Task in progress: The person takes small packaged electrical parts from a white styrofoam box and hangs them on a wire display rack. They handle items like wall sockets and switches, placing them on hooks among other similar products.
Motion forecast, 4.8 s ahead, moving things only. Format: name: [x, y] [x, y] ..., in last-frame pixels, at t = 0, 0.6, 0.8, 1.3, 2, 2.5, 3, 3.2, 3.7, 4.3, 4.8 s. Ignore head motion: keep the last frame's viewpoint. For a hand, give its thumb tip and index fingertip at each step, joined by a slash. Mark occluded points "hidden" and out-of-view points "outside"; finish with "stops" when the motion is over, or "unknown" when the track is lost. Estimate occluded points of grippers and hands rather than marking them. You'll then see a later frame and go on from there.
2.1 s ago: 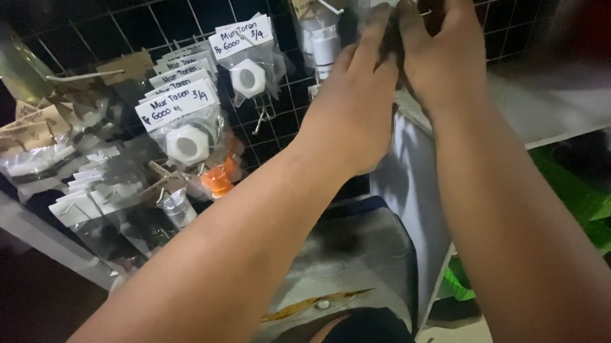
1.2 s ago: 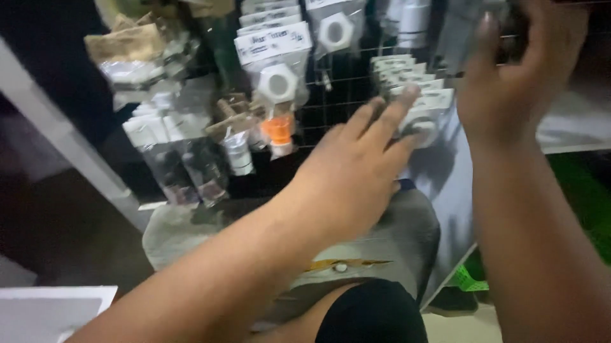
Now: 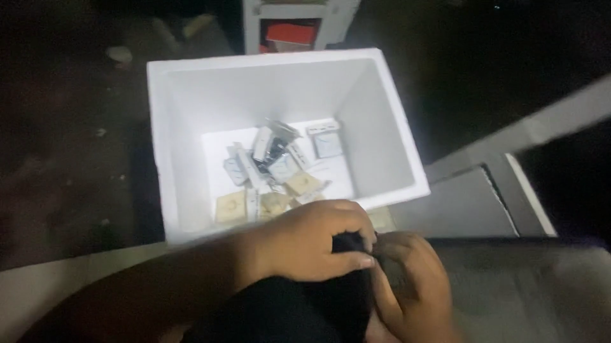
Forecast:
bagged cream wall socket with white label: [271, 204] [271, 204] [271, 204] [271, 204] [271, 204] [271, 204] [277, 206] [273, 206] [303, 171] [325, 154] [326, 147]
white wire display hook: hidden [310, 147] [310, 147] [309, 163] [339, 151] [314, 141] [314, 141] [314, 141] [314, 141] hidden hidden
left hand: [370, 260]/[372, 249] [299, 155]/[300, 152] [293, 172]/[295, 167] [281, 192]/[283, 183] [314, 165]/[317, 170] [285, 134]/[280, 144] [280, 215]/[284, 194] [275, 205]/[279, 193] [285, 175]/[295, 171] [315, 172]/[317, 147] [319, 144]/[316, 147]
right hand: [378, 260]/[380, 253] [327, 173]/[328, 162] [333, 177]/[332, 164] [333, 173]/[332, 162] [315, 190]/[319, 166] [343, 171]/[345, 172] [341, 179]/[342, 172] [334, 177]/[340, 167] [334, 167]/[342, 166] [346, 156]/[348, 154] [335, 159]/[350, 150]

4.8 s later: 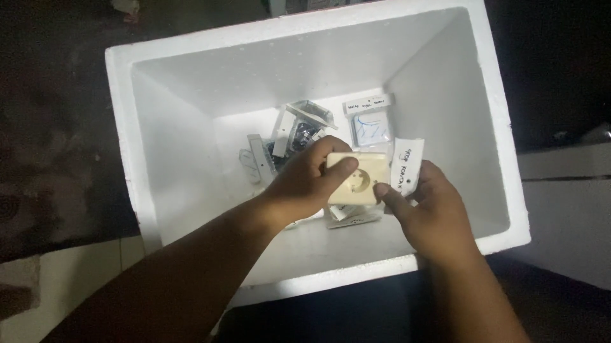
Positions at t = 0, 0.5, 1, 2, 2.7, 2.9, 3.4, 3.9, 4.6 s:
bagged cream wall socket with white label: [365, 178] [363, 192] [362, 194] [371, 193] [435, 253] [460, 304] outside outside hidden
left hand: [354, 163]/[349, 158] [349, 164]/[353, 167] [357, 169]/[347, 181] [351, 158]/[338, 180] [396, 244]/[401, 199] [430, 299]/[423, 264] outside outside unknown
right hand: [378, 186]/[401, 164] [395, 175]/[394, 176] [402, 172]/[404, 164] [395, 171]/[399, 169] [480, 239]/[480, 225] [503, 282]/[496, 267] outside outside unknown

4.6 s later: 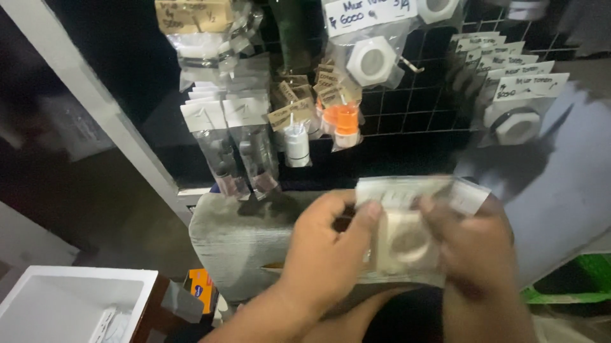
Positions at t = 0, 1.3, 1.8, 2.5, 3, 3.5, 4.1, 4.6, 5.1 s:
bagged cream wall socket with white label: [409, 232] [413, 119] [393, 96] [403, 84] hidden hidden hidden hidden hidden
left hand: [377, 206]/[378, 208] [423, 164]/[389, 116] [426, 188]/[403, 138] [418, 163]/[400, 124] [301, 293]/[310, 259] outside outside outside outside
right hand: [418, 203]/[418, 191] [420, 69]/[428, 81] [396, 91]/[396, 59] [421, 119]/[431, 111] [335, 273]/[334, 254] outside/[206, 328] outside outside outside

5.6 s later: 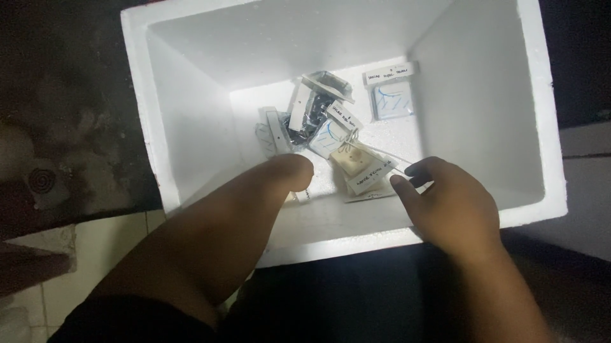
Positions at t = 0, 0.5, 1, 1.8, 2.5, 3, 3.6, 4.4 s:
bagged cream wall socket with white label: [298, 193] [312, 187] [406, 183] [416, 200] [421, 212] [425, 214] [452, 213] outside
left hand: [302, 176]/[311, 171] [300, 168]/[306, 168] [392, 160]/[398, 152] [393, 162]/[398, 155] [403, 177]/[410, 164] [399, 177]/[404, 166] [411, 175]/[412, 169] [458, 242]/[442, 192]
right hand: [402, 180]/[414, 176] [402, 176]/[416, 174] [413, 179]/[422, 158] [425, 176]/[430, 167] [435, 179]/[438, 175] [422, 184]/[426, 178] [431, 186]/[450, 168] [489, 235]/[510, 218]

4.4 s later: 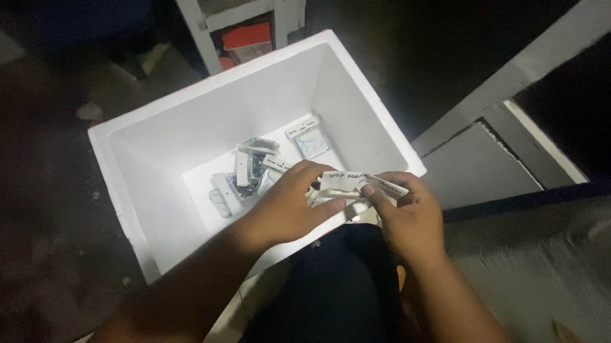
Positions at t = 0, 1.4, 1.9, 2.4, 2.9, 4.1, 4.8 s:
bagged cream wall socket with white label: [353, 194] outside outside outside hidden outside outside
left hand: [339, 197]/[330, 178] outside/[556, 262] outside unknown
right hand: [367, 194]/[377, 181] outside/[591, 330] outside outside unknown

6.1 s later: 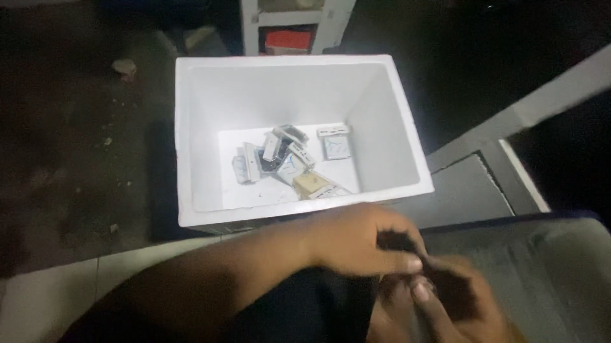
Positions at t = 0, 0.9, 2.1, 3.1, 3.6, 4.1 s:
bagged cream wall socket with white label: [312, 185] [312, 185] [323, 186] [330, 171] [336, 161] [343, 163]
left hand: [414, 264]/[421, 258] [323, 168]/[323, 167] [322, 201]/[320, 201] [330, 156]/[342, 150] [342, 141]/[344, 129] [342, 142]/[340, 147]
right hand: [423, 285]/[441, 264] [348, 177]/[353, 172] [361, 169]/[356, 169] [352, 169]/[360, 145] [340, 172]/[347, 163] [367, 152]/[373, 155]

